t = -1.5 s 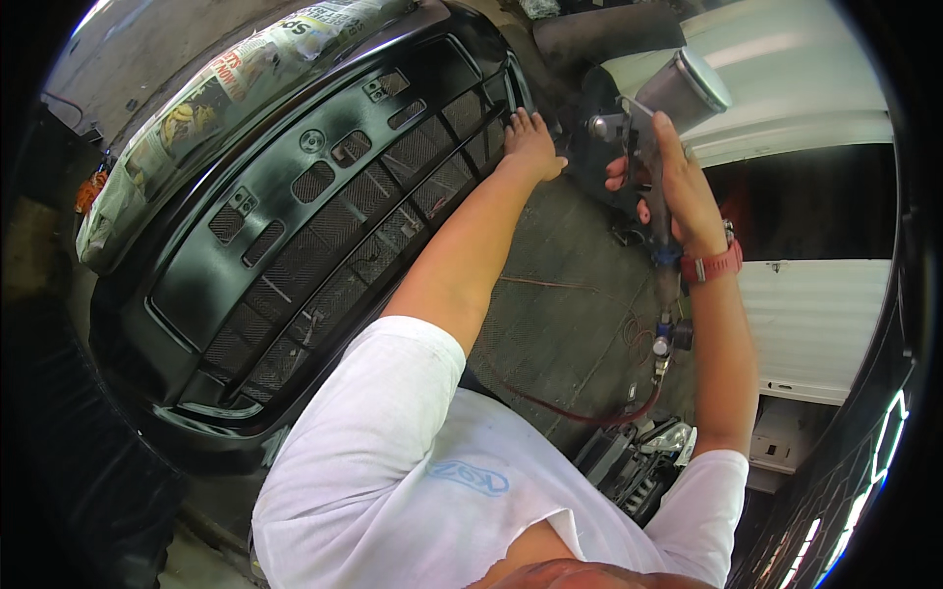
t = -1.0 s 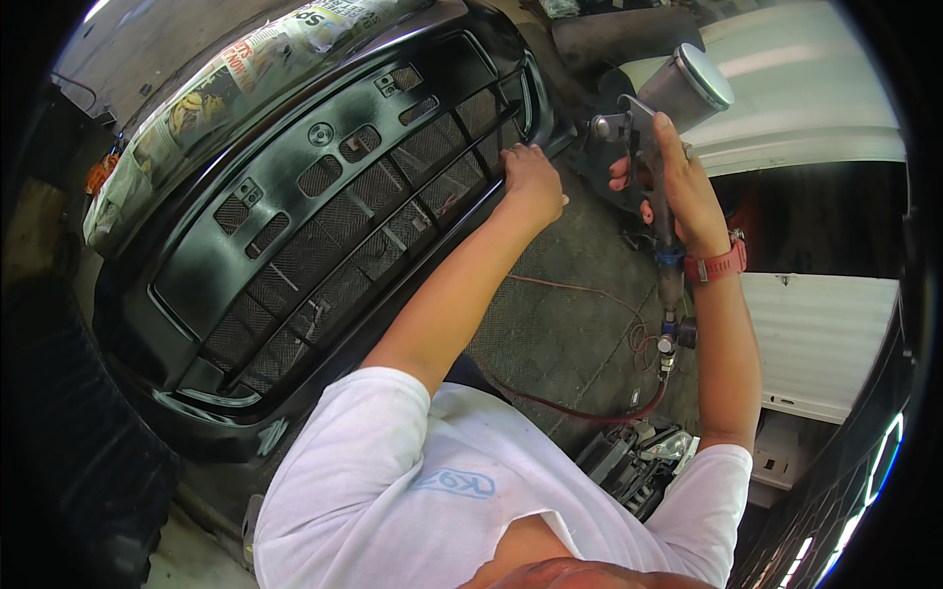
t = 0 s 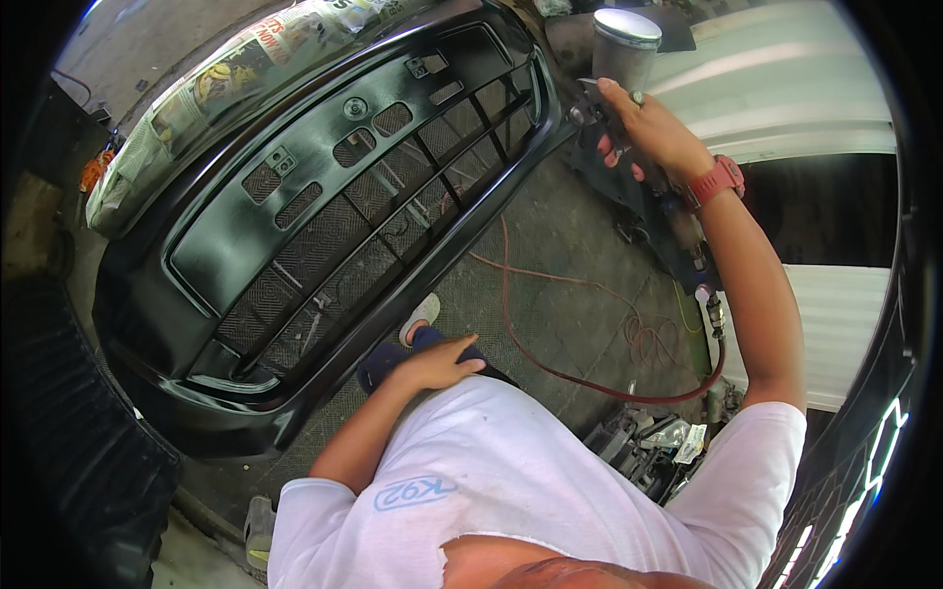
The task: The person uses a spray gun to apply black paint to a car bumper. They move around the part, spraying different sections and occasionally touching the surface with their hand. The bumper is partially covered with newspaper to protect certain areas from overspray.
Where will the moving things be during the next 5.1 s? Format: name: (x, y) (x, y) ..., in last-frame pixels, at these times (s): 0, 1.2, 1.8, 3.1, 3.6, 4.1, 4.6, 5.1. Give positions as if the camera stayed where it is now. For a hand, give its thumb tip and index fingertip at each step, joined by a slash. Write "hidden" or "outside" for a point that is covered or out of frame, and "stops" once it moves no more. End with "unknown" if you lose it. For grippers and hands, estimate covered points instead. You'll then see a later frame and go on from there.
metal spray gun with paint cup: (607, 100) (611, 111) (641, 113) (606, 78) (648, 104) (567, 298) (573, 281) (346, 538)
red air hose: (626, 396) (633, 395) (620, 395) (633, 375) (619, 386) (579, 473) (566, 480) (516, 564)
left hand: (483, 366)/(474, 336) (366, 350)/(369, 355) (339, 393)/(346, 401) (344, 377)/(348, 384) (336, 378)/(339, 385) (328, 384)/(327, 387) (350, 482)/(356, 483) (339, 501)/(342, 495)
right hand: (598, 80)/(598, 105) (608, 99)/(600, 130) (639, 90)/(628, 121) (594, 60)/(592, 89) (639, 83)/(633, 111) (583, 302)/(538, 306) (585, 286)/(545, 280) (357, 564)/(329, 516)

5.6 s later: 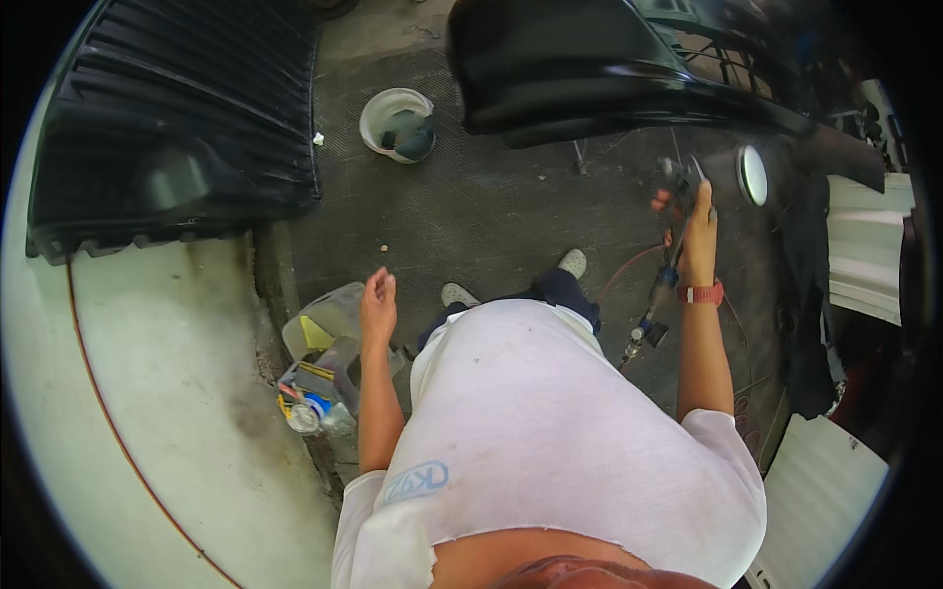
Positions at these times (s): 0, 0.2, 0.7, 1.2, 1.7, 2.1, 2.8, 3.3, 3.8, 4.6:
metal spray gun with paint cup: (700, 180) (659, 211) (463, 172) (402, 257) (393, 169) (387, 150) (405, 148) (420, 138) (406, 80) (393, 105)
red air hose: (626, 265) (581, 259) (565, 206) (451, 210) (406, 204) (375, 201) (366, 170) (410, 184) (416, 176) (424, 120)
left hand: (390, 276)/(387, 269) (388, 329)/(411, 282) (117, 259)/(138, 242) (276, 102)/(284, 107) (282, 102)/(283, 104) (305, 81)/(322, 77) (309, 54)/(339, 53) unknown
right hand: (707, 180)/(674, 179) (651, 214)/(625, 217) (451, 180)/(462, 174) (398, 251)/(399, 248) (378, 163)/(406, 166) (373, 137)/(386, 143) (389, 131)/(405, 141) (411, 131)/(425, 134) (385, 87)/(399, 87) (383, 95)/(400, 101)

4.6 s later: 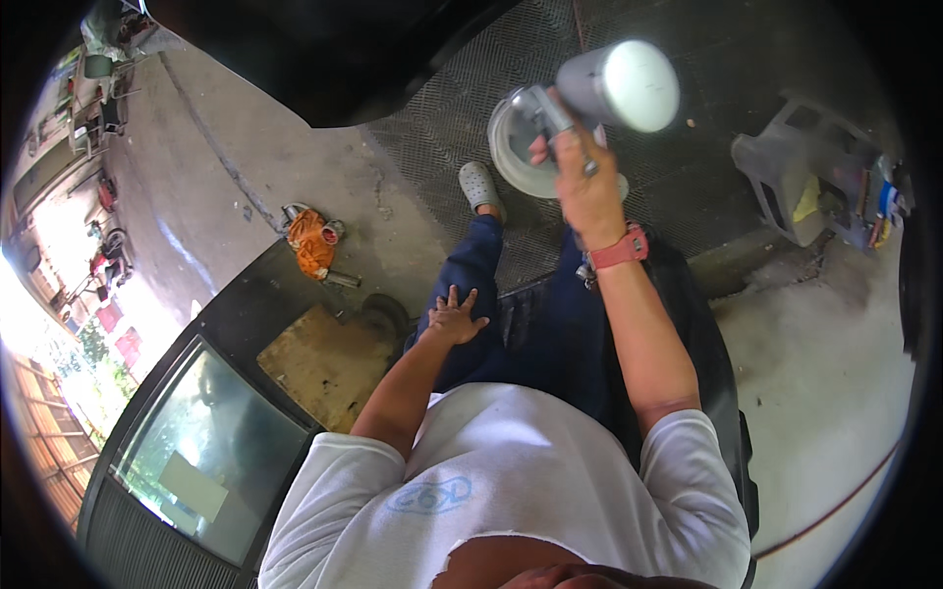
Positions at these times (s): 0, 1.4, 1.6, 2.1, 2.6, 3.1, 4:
metal spray gun with paint cup: (567, 106) (463, 137) (426, 154) (514, 135) (346, 177) (593, 46) (429, 91)
red air hose: (578, 29) (532, 191) (505, 114) (509, 296) (435, 166) (577, 341) (490, 359)
left hand: (488, 320)/(473, 289) (422, 302)/(425, 303) (423, 301)/(426, 301) (426, 294)/(430, 293) (418, 296)/(422, 294) (427, 288)/(430, 286) (416, 285)/(422, 285)
right hand: (555, 132)/(546, 101) (441, 156)/(455, 138) (410, 170)/(423, 154) (496, 153)/(500, 152) (333, 200)/(351, 178) (592, 60)/(581, 81) (420, 105)/(445, 126)

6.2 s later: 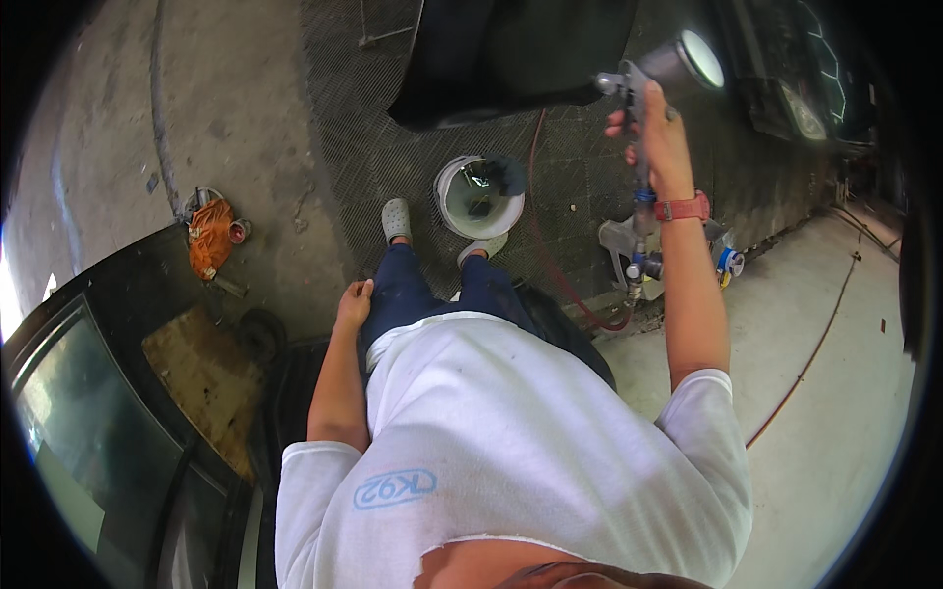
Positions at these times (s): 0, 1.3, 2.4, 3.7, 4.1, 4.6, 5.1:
metal spray gun with paint cup: (639, 84) (640, 31) outside outside outside outside outside
red air hose: (575, 302) (584, 287) (616, 261) (651, 202) (664, 238) (694, 218) (694, 176)
left hand: (370, 279)/(365, 284) (374, 274)/(368, 281) (366, 223)/(361, 231) (387, 226)/(382, 237) stops
right hand: (651, 81)/(621, 94) (658, 24)/(620, 38) outside outside outside unknown

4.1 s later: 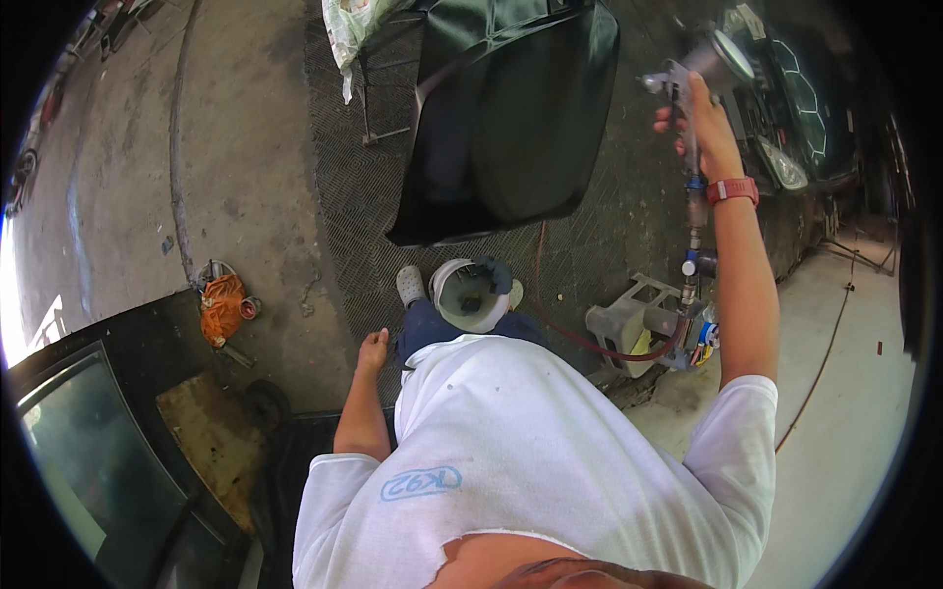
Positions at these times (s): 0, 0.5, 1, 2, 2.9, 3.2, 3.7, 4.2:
metal spray gun with paint cup: (685, 85) (651, 44) (505, 15) (615, 1) outside outside outside outside
red air hose: (611, 353) (629, 344) (604, 337) (638, 318) (629, 285) (614, 262) (632, 256) (608, 226)
right hand: (693, 72)/(668, 89) (655, 27)/(631, 54) outside/(484, 24) outside/(597, 11) outside outside outside outside

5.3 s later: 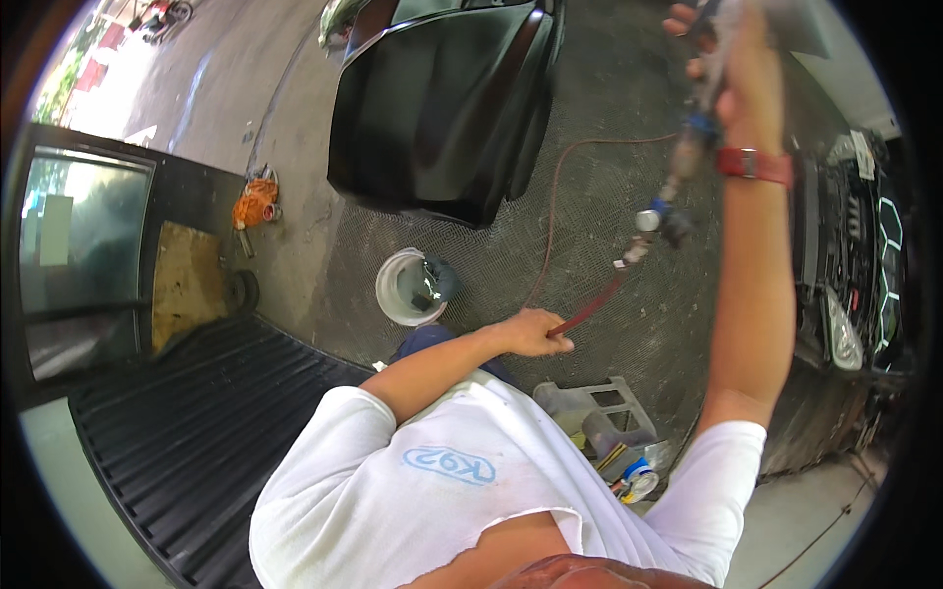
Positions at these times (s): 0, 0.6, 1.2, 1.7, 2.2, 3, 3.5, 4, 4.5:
metal spray gun with paint cup: (719, 37) outside outside outside outside outside outside outside outside
red air hose: (582, 314) (656, 265) (705, 117) (696, 42) outside outside outside outside outside
left hand: (568, 352)/(558, 339) (539, 266)/(530, 267) (631, 156)/(619, 166) (646, 81)/(639, 94) (623, 24)/(618, 41) (654, 7)/(657, 15) outside outside outside

